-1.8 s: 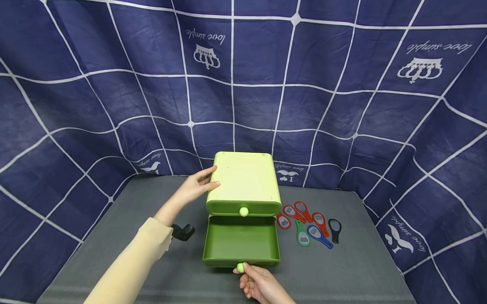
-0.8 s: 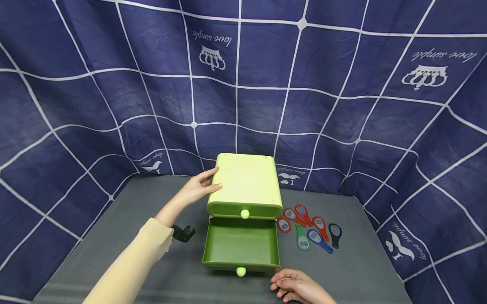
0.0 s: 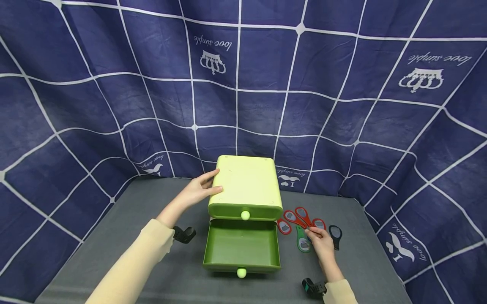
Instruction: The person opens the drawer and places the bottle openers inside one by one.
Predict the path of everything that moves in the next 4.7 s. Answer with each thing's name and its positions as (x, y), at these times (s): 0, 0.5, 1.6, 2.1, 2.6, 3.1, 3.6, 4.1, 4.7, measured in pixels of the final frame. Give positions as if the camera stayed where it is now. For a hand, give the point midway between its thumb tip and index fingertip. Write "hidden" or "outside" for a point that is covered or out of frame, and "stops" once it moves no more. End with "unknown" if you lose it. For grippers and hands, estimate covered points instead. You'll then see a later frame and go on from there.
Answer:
green bottle opener: (302, 240) (302, 240) (300, 236) (301, 240) (300, 243) (299, 228) (288, 219) (258, 230) (243, 252)
right hand: (308, 233) (302, 235) (299, 241) (301, 247) (301, 248) (300, 230) (287, 222) (258, 233) (241, 253)

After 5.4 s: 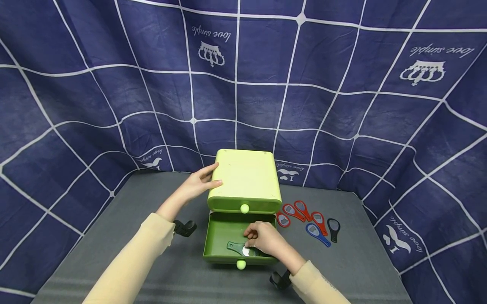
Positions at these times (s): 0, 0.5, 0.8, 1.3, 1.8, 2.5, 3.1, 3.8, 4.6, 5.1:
blue bottle opener: (317, 234) (317, 234) (317, 234) (317, 234) (317, 234) (317, 235) (316, 235) (307, 226) (281, 228) (252, 233)
right hand: (241, 246) (260, 231) (292, 217) (315, 227) (320, 237) (321, 242) (320, 244) (308, 234) (283, 235) (252, 240)

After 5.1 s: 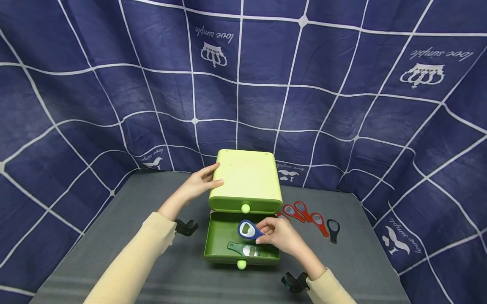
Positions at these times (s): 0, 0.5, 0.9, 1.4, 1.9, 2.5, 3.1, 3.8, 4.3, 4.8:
blue bottle opener: (253, 232) (243, 237) stops
right hand: (253, 240) (242, 243) (243, 239) (244, 242) (262, 231) (317, 216) (340, 228) (340, 235) (340, 240) (334, 243)

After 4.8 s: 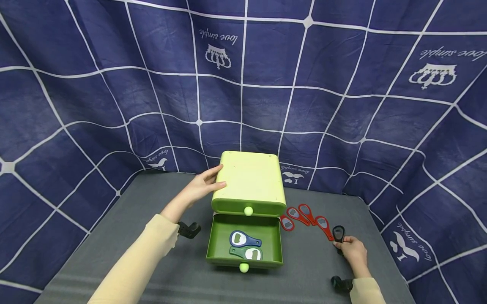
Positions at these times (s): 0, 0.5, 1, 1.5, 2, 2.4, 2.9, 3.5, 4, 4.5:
black bottle opener: (339, 236) (328, 227) (295, 230) (262, 234) (250, 236) stops
right hand: (340, 247) (330, 235) (298, 239) (266, 241) (249, 242) (246, 241) (248, 237) (269, 230) (297, 218) (295, 220)

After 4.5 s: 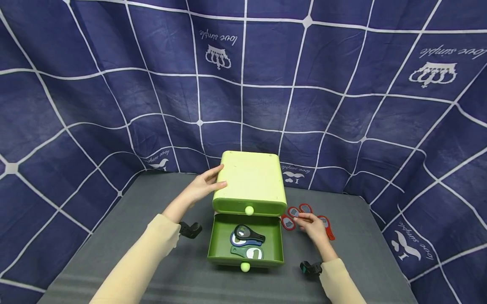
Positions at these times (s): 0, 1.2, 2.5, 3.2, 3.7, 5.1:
red bottle opener: (287, 221) (286, 222) (295, 227) (299, 228) (285, 232) (234, 250)
right hand: (296, 219) (286, 224) (300, 230) (306, 228) (292, 233) (242, 247)

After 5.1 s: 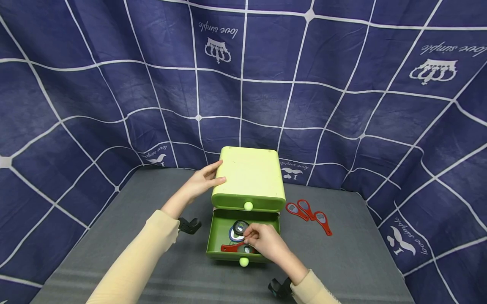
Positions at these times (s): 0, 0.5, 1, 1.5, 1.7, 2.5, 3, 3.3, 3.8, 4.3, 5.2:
green plastic drawer with round knob: (244, 236) (244, 236) (244, 236) (244, 236) (244, 236) (244, 235) (244, 227) (245, 222) (246, 217) stops
right hand: (241, 243) (245, 235) (238, 269) (229, 291) (232, 277) (237, 268) (237, 247) (238, 235) (239, 225) (240, 223) (239, 238)

